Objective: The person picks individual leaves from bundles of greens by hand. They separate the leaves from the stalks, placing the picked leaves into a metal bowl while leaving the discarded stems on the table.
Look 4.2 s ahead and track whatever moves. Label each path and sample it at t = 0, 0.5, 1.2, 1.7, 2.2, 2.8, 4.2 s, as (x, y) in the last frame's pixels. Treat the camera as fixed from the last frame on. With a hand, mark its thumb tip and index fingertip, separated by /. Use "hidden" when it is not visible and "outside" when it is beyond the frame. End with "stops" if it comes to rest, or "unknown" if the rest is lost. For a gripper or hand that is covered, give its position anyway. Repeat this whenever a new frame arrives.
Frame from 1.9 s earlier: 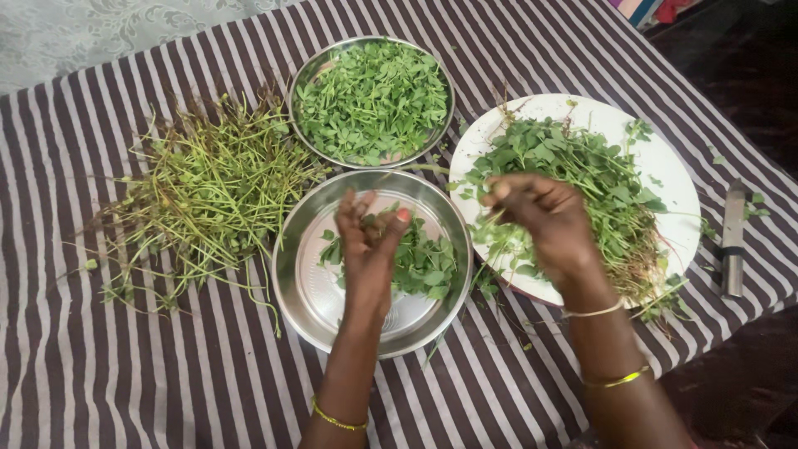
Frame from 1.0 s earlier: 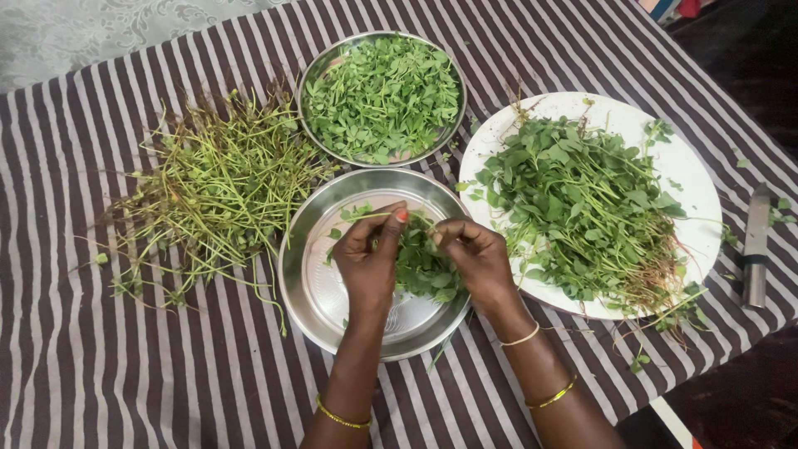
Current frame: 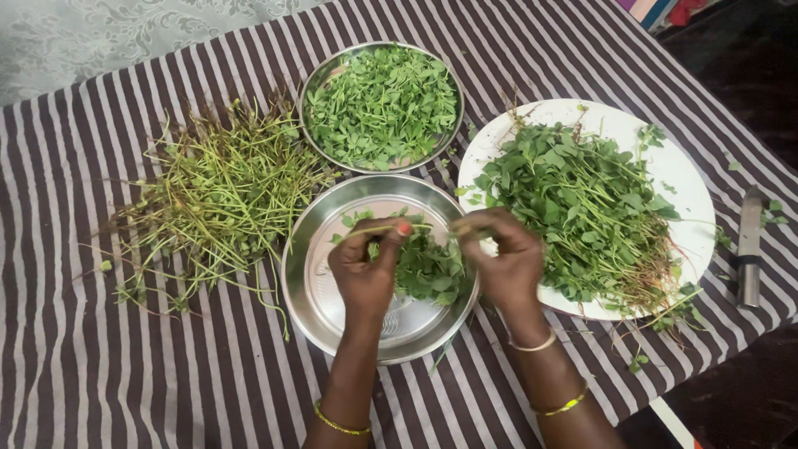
long leafy green sprig with root: hidden hidden hidden hidden (604, 156) (456, 242) (411, 226)
left hand: (404, 227)/(403, 223) (419, 233)/(418, 231) (305, 180)/(297, 162) (497, 215)/(499, 185) (462, 213)/(461, 190) (448, 241)/(452, 232) (412, 227)/(423, 225)
right hand: (466, 226)/(462, 222) (431, 238)/(435, 227) (465, 211)/(463, 205) (637, 167)/(637, 175) (624, 153)/(625, 147) (464, 226)/(457, 223) (433, 256)/(426, 258)

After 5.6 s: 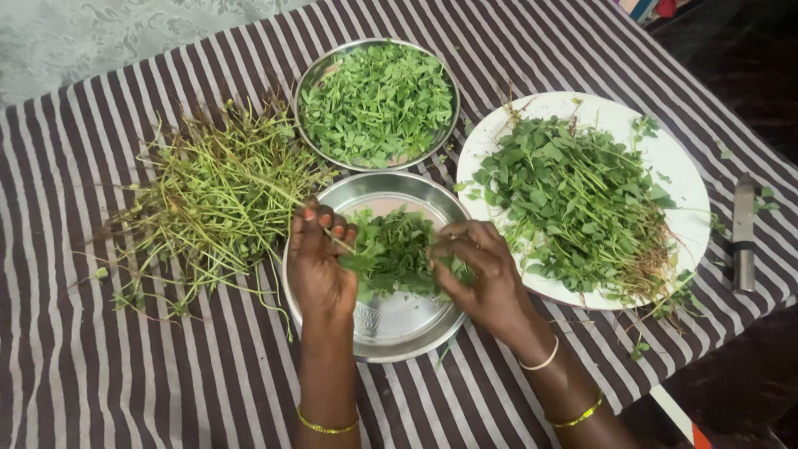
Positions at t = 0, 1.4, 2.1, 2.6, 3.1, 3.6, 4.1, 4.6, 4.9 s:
long leafy green sprig with root: (312, 215) (326, 213) (339, 212) (348, 205) (361, 202) (378, 200) (376, 203) (387, 203) (393, 203)
left hand: (310, 213)/(315, 206) (320, 217)/(319, 209) (340, 221)/(340, 218) (352, 220)/(358, 215) (371, 224)/(376, 222) (392, 226)/(398, 225) (391, 220)/(400, 217) (398, 223)/(410, 218) (402, 226)/(415, 221)
right hand: (427, 260)/(430, 251) (410, 275)/(415, 270) (413, 303)/(406, 301) (415, 262)/(407, 254) (433, 252)/(424, 241) (454, 217)/(449, 215) (433, 243)/(422, 245) (434, 230)/(420, 233) (425, 251)/(415, 243)

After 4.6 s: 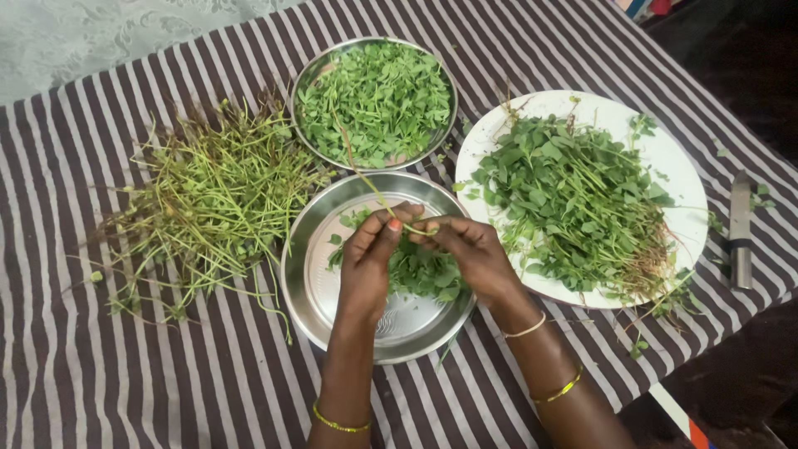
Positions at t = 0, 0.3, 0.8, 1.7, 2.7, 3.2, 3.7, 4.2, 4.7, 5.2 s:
small bunch of leafy green sprigs: hidden hidden hidden (572, 159) (525, 193) (439, 169) (431, 222) (416, 241) (413, 230) (384, 231)
left hand: (396, 223)/(408, 218) (399, 226)/(413, 221) (244, 222)/(254, 205) (506, 222)/(516, 207) (512, 217)/(519, 206) (409, 163)/(422, 154) (432, 224)/(443, 214) (390, 220)/(408, 221) (424, 232)/(423, 224) (372, 219)/(375, 219)
right hand: (432, 230)/(418, 233) (423, 251)/(413, 243) (408, 257)/(403, 232) (609, 155)/(600, 161) (596, 177)/(601, 172) (567, 188)/(561, 168) (553, 201)/(553, 171) (472, 226)/(466, 230) (433, 240)/(425, 237) (434, 238)/(431, 232)

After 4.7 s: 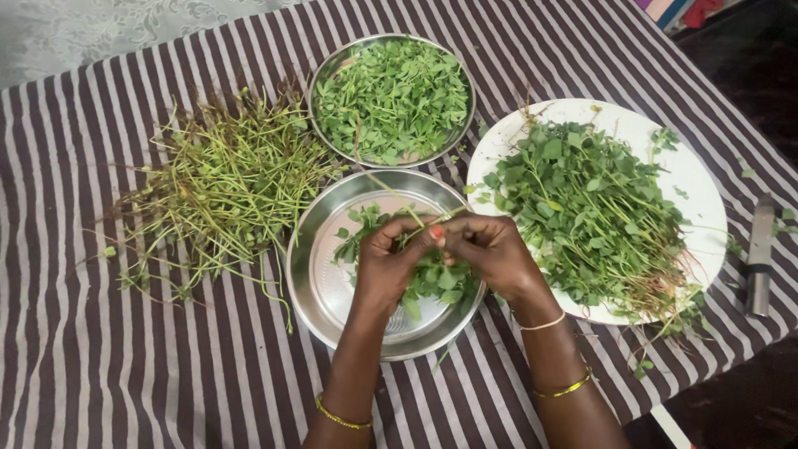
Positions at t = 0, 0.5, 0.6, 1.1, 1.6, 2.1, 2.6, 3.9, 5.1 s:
small bunch of leafy green sprigs: (424, 227) (395, 226) (380, 225) (398, 225) (379, 218) (369, 215) (345, 209) (410, 232) (367, 204)
left hand: (435, 230)/(435, 222) (384, 214)/(387, 214) (367, 215)/(370, 212) (407, 226)/(408, 224) (384, 215)/(383, 219) (377, 211)/(377, 218) (349, 203)/(346, 212) (422, 229)/(419, 230) (365, 207)/(372, 189)
right hand: (444, 238)/(435, 235) (445, 237)/(442, 230) (448, 230)/(441, 224) (424, 249)/(424, 242) (420, 254)/(416, 233) (426, 248)/(416, 225) (418, 266)/(413, 258) (444, 234)/(449, 229) (466, 226)/(460, 216)

